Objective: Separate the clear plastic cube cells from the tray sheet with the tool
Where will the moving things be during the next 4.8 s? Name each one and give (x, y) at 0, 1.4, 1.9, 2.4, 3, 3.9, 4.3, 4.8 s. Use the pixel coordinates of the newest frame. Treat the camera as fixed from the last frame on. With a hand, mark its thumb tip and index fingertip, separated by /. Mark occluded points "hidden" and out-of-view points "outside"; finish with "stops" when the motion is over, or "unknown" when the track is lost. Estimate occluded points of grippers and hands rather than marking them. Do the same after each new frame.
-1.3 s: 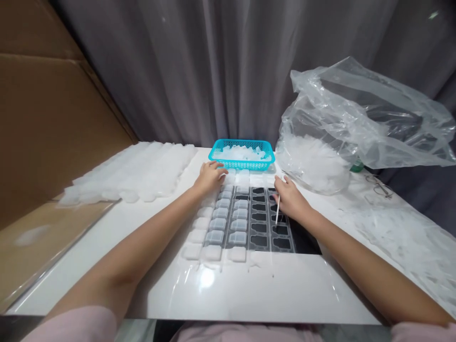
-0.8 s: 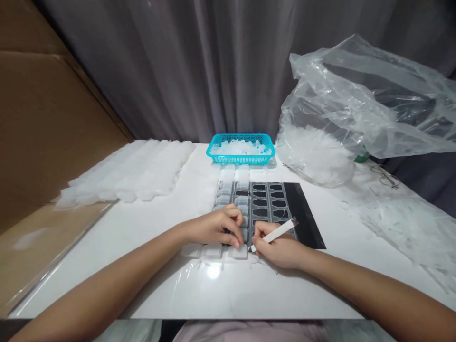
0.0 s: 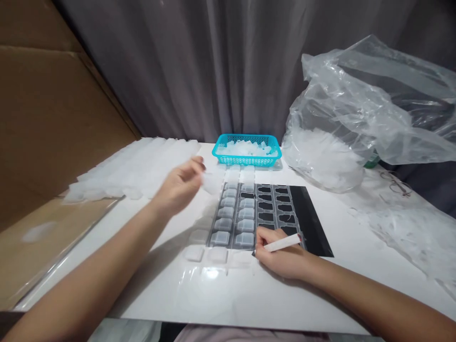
white craft knife: (279, 244) (284, 233) (289, 236) (311, 280) (288, 219) (310, 244) (321, 245) (334, 261)
clear plastic tray sheet: (242, 219) (248, 217) (243, 218) (245, 218) (248, 221) (250, 224) (253, 227) (258, 227)
clear plastic cube cell: (244, 239) (247, 239) (232, 207) (236, 209) hidden hidden hidden hidden
clear plastic cube cell: (245, 225) (245, 225) (245, 225) (245, 225) (251, 224) (251, 209) (261, 222) (262, 206)
left hand: (205, 180)/(198, 183) (251, 241)/(254, 240) (232, 195)/(222, 203) (246, 209)/(244, 209) (254, 221)/(255, 224) (255, 198)/(241, 207) (269, 206)/(254, 216) (263, 192)/(254, 206)
right hand: (261, 248)/(264, 254) (262, 238)/(265, 242) (261, 237)/(259, 243) (281, 272)/(293, 267) (268, 224)/(267, 224) (281, 255)/(284, 257) (311, 236)/(306, 230) (327, 244)/(323, 248)

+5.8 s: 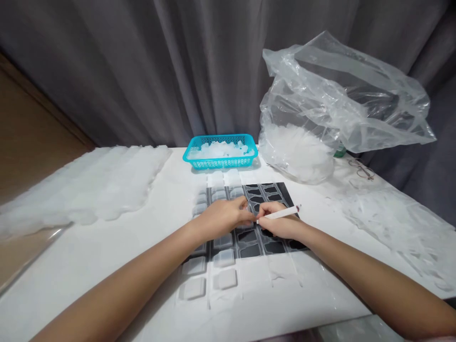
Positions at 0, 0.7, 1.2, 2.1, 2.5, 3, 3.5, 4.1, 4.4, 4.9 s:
white craft knife: (279, 214) (283, 219) (268, 300) (280, 218) (279, 222) (279, 223) (278, 226) (276, 226) (275, 222) (274, 229)
clear plastic tray sheet: (239, 237) (238, 236) (235, 247) (239, 252) (238, 253) (233, 254) stops
clear plastic cube cell: (245, 219) (222, 185) (225, 203) hidden hidden hidden hidden hidden hidden hidden
clear plastic cube cell: (219, 215) (219, 215) (219, 215) (245, 220) (247, 216) (209, 184) (227, 206) (222, 185) (195, 145) hidden
left hand: (250, 221)/(251, 220) (221, 174)/(209, 189) (229, 185)/(218, 201) (245, 224)/(247, 227) (243, 226)/(247, 229) (206, 172)/(196, 184) (226, 191)/(215, 206) (217, 176)/(211, 187) (191, 140)/(194, 146) (211, 144)/(215, 141)
right hand: (261, 221)/(260, 222) (260, 221)/(257, 221) (236, 311)/(241, 305) (261, 227)/(258, 223) (261, 227)/(261, 226) (261, 229)/(263, 229) (258, 229)/(259, 231) (258, 231)/(259, 230) (258, 230)/(258, 228) (258, 236)/(256, 237)

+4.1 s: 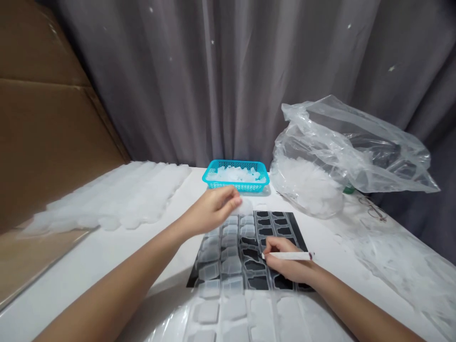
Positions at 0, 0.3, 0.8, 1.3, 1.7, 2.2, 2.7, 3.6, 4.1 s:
white craft knife: (288, 256) (287, 252) (285, 259) (279, 229) (276, 226) (274, 229) (275, 232) (328, 222) (349, 238)
clear plastic tray sheet: (244, 277) (244, 277) (244, 277) (254, 275) (255, 274) (260, 265) stops
clear plastic cube cell: (243, 206) (219, 168) hidden hidden hidden hidden hidden hidden hidden
clear plastic cube cell: (247, 232) (247, 232) (247, 232) (251, 227) (252, 229) (253, 213) (259, 203) (272, 202) (272, 199)
left hand: (240, 198)/(233, 207) (217, 163)/(217, 168) (232, 168)/(235, 165) (255, 220)/(256, 223) (252, 226)/(257, 229) (245, 209)/(242, 211) (257, 196)/(247, 201) (277, 203)/(262, 191) (276, 202)/(257, 197)
right hand: (269, 259)/(270, 258) (269, 258)/(269, 256) (269, 263)/(267, 264) (264, 232)/(263, 233) (262, 231)/(260, 231) (264, 233)/(262, 233) (262, 233)/(261, 236) (294, 198)/(291, 193) (294, 210)/(293, 213)

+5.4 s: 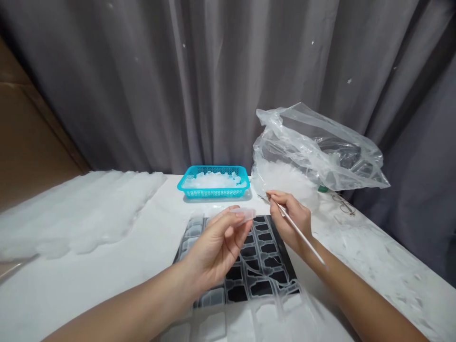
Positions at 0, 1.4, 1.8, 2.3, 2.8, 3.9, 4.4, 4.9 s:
white craft knife: (296, 229) (255, 222) (264, 218) (267, 218) (266, 219) (290, 210) (301, 216) (303, 216)
clear plastic cube cell: hidden (217, 205) (230, 204) (240, 215) (234, 215) (238, 207) (244, 209) (244, 211)
left hand: (246, 216)/(238, 210) (226, 202)/(218, 206) (237, 213)/(228, 201) (247, 230)/(243, 211) (240, 196)/(228, 217) (235, 196)/(232, 204) (249, 213)/(246, 210) (248, 217)/(248, 211)
right hand: (273, 206)/(271, 201) (242, 229)/(244, 232) (249, 218)/(249, 222) (250, 215)/(251, 219) (245, 218)/(247, 222) (265, 190)/(258, 197) (278, 188)/(264, 193) (259, 207)/(261, 204)

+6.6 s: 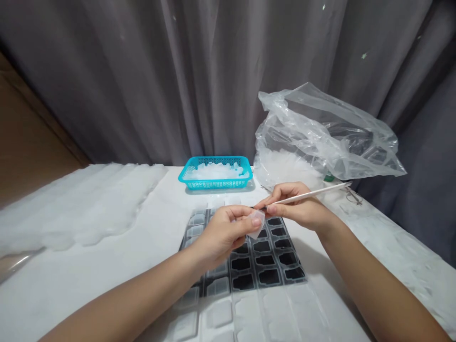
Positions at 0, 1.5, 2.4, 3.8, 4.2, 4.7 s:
white craft knife: (308, 195) (318, 200) (316, 201) (322, 204) (266, 193) (261, 199)
clear plastic cube cell: (256, 223) (259, 228) (261, 231) (263, 230) hidden hidden
left hand: (264, 218)/(260, 223) (269, 228)/(263, 227) (271, 231)/(265, 231) (273, 234)/(266, 234) (226, 194)/(230, 193) (243, 212)/(240, 201)
right hand: (268, 210)/(272, 210) (270, 218)/(271, 217) (272, 219)/(273, 220) (273, 214)/(273, 213) (248, 201)/(249, 201) (247, 207)/(249, 205)

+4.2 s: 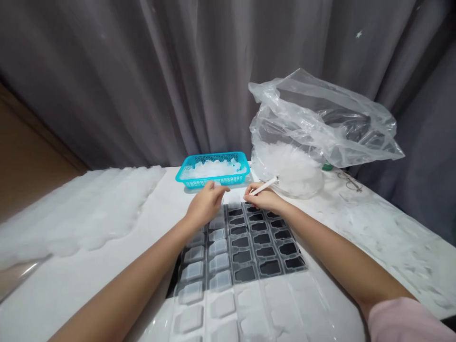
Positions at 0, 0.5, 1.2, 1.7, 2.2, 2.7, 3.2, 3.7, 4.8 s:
white craft knife: (263, 187) (259, 194) (255, 198) (256, 206) (273, 189) (284, 212) (281, 216) (271, 235) (299, 204)
clear plastic cube cell: (233, 198) (238, 198) (189, 168) (200, 190) (185, 190) (174, 182) (188, 181) (196, 181) (206, 182)
left hand: (223, 191)/(228, 190) (242, 208)/(239, 197) (197, 155)/(195, 167) (226, 165)/(220, 196) (218, 165)/(224, 195) (206, 166)/(223, 185) (212, 166)/(228, 186) (218, 166)/(217, 199) (223, 167)/(236, 180)
right hand: (246, 197)/(247, 197) (246, 202)/(247, 200) (245, 204)/(247, 203) (244, 205)/(245, 207) (244, 178)/(243, 172) (239, 191)/(238, 192) (239, 196)/(238, 192) (246, 197)/(233, 193) (252, 183)/(252, 182)

